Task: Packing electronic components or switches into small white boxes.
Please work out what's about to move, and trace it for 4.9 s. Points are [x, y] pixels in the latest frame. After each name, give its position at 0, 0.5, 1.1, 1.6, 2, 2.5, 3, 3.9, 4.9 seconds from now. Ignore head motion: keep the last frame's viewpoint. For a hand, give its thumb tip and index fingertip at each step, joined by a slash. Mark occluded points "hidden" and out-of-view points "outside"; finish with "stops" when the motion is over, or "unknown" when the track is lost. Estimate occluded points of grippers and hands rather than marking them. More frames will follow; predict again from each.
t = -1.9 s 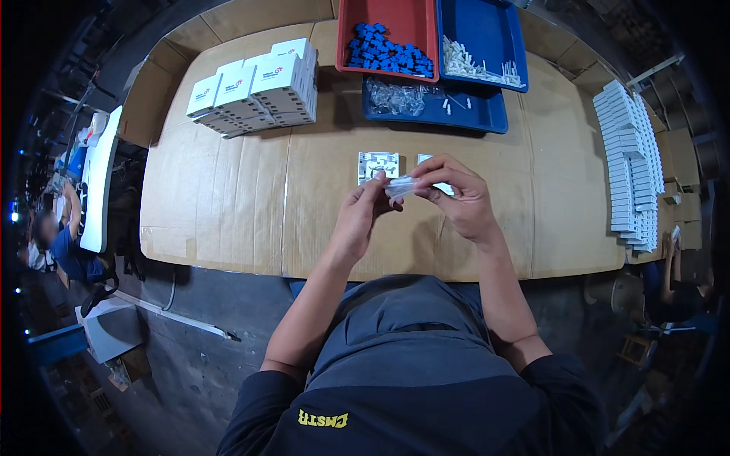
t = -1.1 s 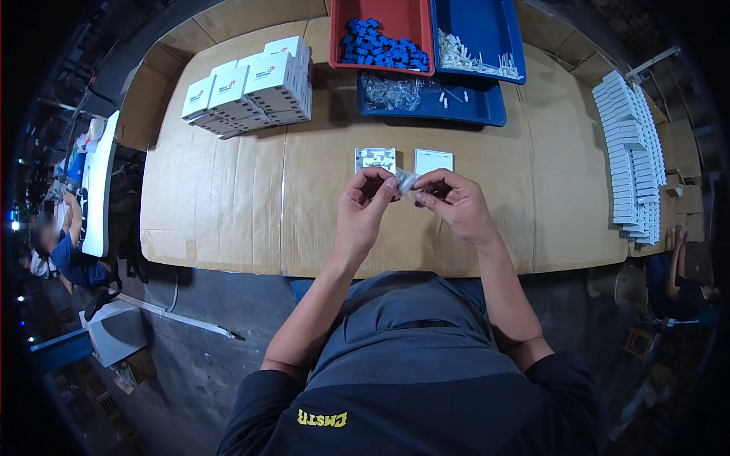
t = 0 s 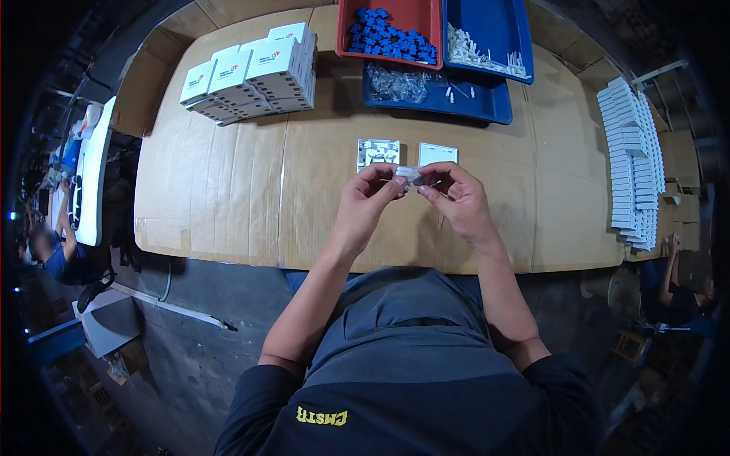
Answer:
small clear bag of screws and wall plugs: [408, 176] [410, 176] [411, 177] [410, 178] [404, 177] [402, 184] [389, 184] [378, 162] [381, 160]
left hand: [399, 182]/[399, 168] [395, 180]/[397, 169] [399, 185]/[400, 167] [406, 190]/[404, 170] [403, 192]/[400, 170] [395, 196]/[393, 179] [380, 193]/[384, 177] [361, 192]/[366, 169] [361, 189]/[372, 167]
right hand: [424, 192]/[420, 172] [423, 191]/[420, 170] [419, 192]/[415, 170] [419, 189]/[415, 168] [420, 186]/[415, 170] [419, 189]/[412, 173] [406, 190]/[403, 180] [392, 169]/[392, 168] [400, 167]/[401, 166]

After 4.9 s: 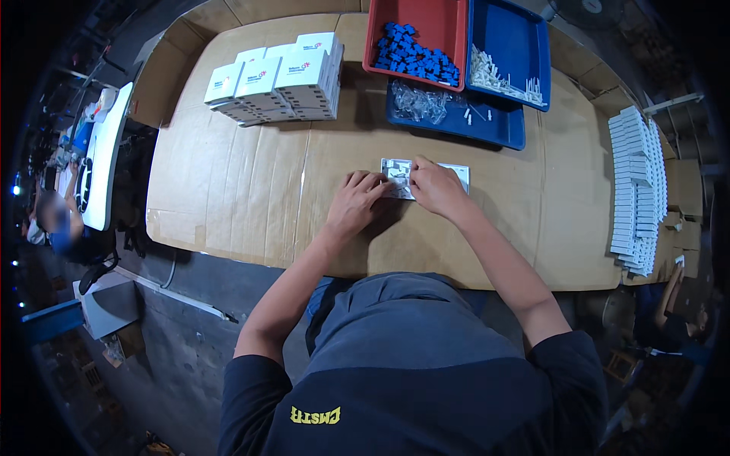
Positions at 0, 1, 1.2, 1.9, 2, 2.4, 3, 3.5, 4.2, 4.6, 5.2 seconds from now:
white square lid with logo: [456, 178] [456, 178] [456, 178] [456, 178] [456, 178] [456, 178] [456, 178] [456, 178] [456, 178] [464, 198] [461, 196]
small blue plastic connector: hidden [419, 38] [440, 45] [510, 102] [479, 117] [401, 165] [390, 168] [390, 167] [383, 158] [385, 158] [399, 173]
left hand: [377, 202]/[388, 183] [394, 205]/[382, 159] [392, 204]/[380, 161] [388, 205]/[374, 157] [392, 203]/[380, 155] [390, 203]/[379, 156] [390, 203]/[379, 154] [390, 202]/[378, 155] [390, 202]/[378, 153] [410, 206]/[377, 156] [387, 195]/[358, 159]
right hand: [415, 185]/[416, 184] [420, 42]/[419, 34] [447, 52]/[450, 47] [522, 112]/[522, 112] [486, 126]/[489, 121] [402, 172]/[402, 161] [392, 175]/[392, 165] [392, 175]/[392, 164] [410, 197]/[411, 165] [468, 216]/[466, 198] [454, 209]/[467, 180]

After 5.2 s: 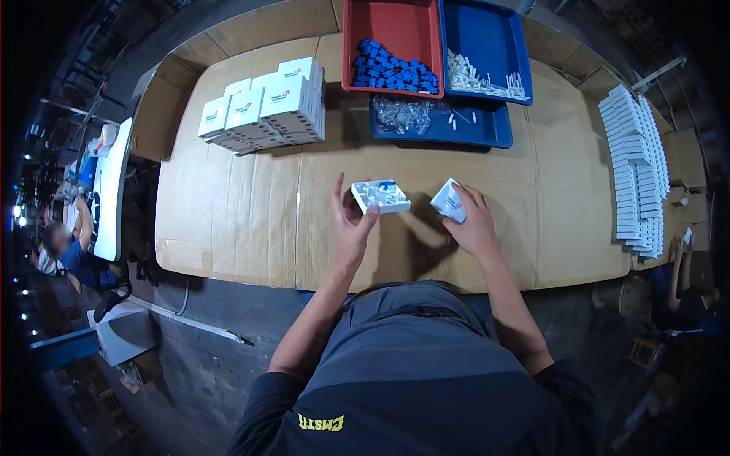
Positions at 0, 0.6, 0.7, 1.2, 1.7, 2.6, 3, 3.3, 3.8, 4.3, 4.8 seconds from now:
small clear bag of screws and wall plugs: [379, 196] [403, 212] [403, 213] [404, 212] hidden hidden hidden hidden hidden hidden hidden
white square plastic box base: [380, 197] [405, 213] [404, 214] [407, 213] [401, 218] [403, 230] [404, 230] [407, 229] [406, 230] [395, 237] [392, 208]
white square lid with logo: [449, 201] [426, 182] [423, 185] [404, 186] [390, 204] [392, 211] [390, 212] [392, 209] [392, 214] [387, 226] [389, 199]
small blue plastic connector: [387, 185] [426, 224] [425, 223] [427, 225] [423, 232] [422, 236] [423, 237] [425, 236] [426, 238] hidden hidden
left hand: [377, 208]/[346, 175] [372, 190]/[418, 190] [372, 190]/[417, 191] [374, 191]/[413, 189] [369, 196]/[410, 191] [375, 204]/[411, 202] [376, 206]/[411, 203] [378, 205]/[413, 203] [378, 208]/[410, 205] [368, 207]/[402, 209] [381, 196]/[381, 176]
right hand: [448, 215]/[458, 184] [442, 175]/[415, 154] [437, 179]/[410, 159] [419, 193]/[398, 176] [403, 211]/[387, 197] [402, 215]/[389, 206] [401, 217]/[390, 207] [406, 212]/[390, 205] [407, 216]/[391, 207] [397, 239]/[386, 210] [411, 213]/[409, 196]

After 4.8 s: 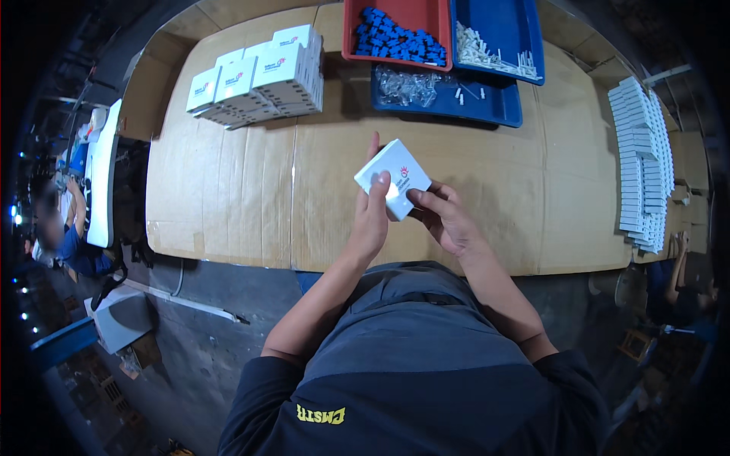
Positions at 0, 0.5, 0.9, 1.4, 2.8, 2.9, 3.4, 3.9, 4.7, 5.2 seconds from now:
white square plastic box base: [394, 185] [418, 186] [426, 210] [424, 208] [412, 209] [416, 213] [398, 157] [489, 180] [620, 254] [647, 247]
white square lid with logo: [392, 177] [417, 176] [427, 201] [424, 198] [413, 215] [415, 202] [463, 188] [493, 180] [619, 252] [647, 245]
left hand: [383, 173]/[383, 150] [410, 205]/[404, 168] [415, 228]/[418, 196] [412, 228]/[415, 196] [414, 233]/[407, 199] [385, 214]/[404, 186] [393, 172]/[388, 160] [418, 208]/[418, 180] [403, 209]/[407, 189] [402, 211]/[406, 191]
right hand: [414, 191]/[412, 172] [424, 203]/[426, 175] [435, 223]/[436, 191] [431, 222]/[434, 194] [428, 225]/[433, 196] [429, 223]/[434, 191] [442, 175]/[453, 143] [484, 189]/[492, 173] [622, 259]/[624, 261] [654, 242]/[652, 244]

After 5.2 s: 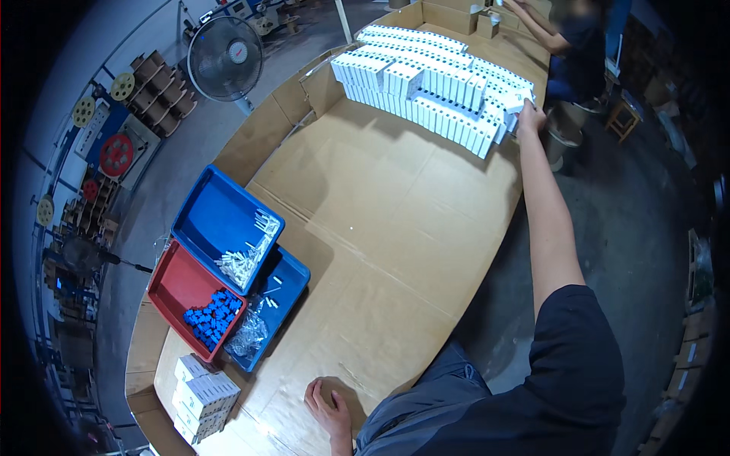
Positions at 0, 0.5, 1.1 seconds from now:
white square plastic box base: [517, 112] [494, 85] [464, 64]
white square lid with logo: [514, 112] [492, 85] [463, 64]
right hand: [514, 100]/[516, 103] [500, 79]/[507, 85] [464, 55]/[468, 68]

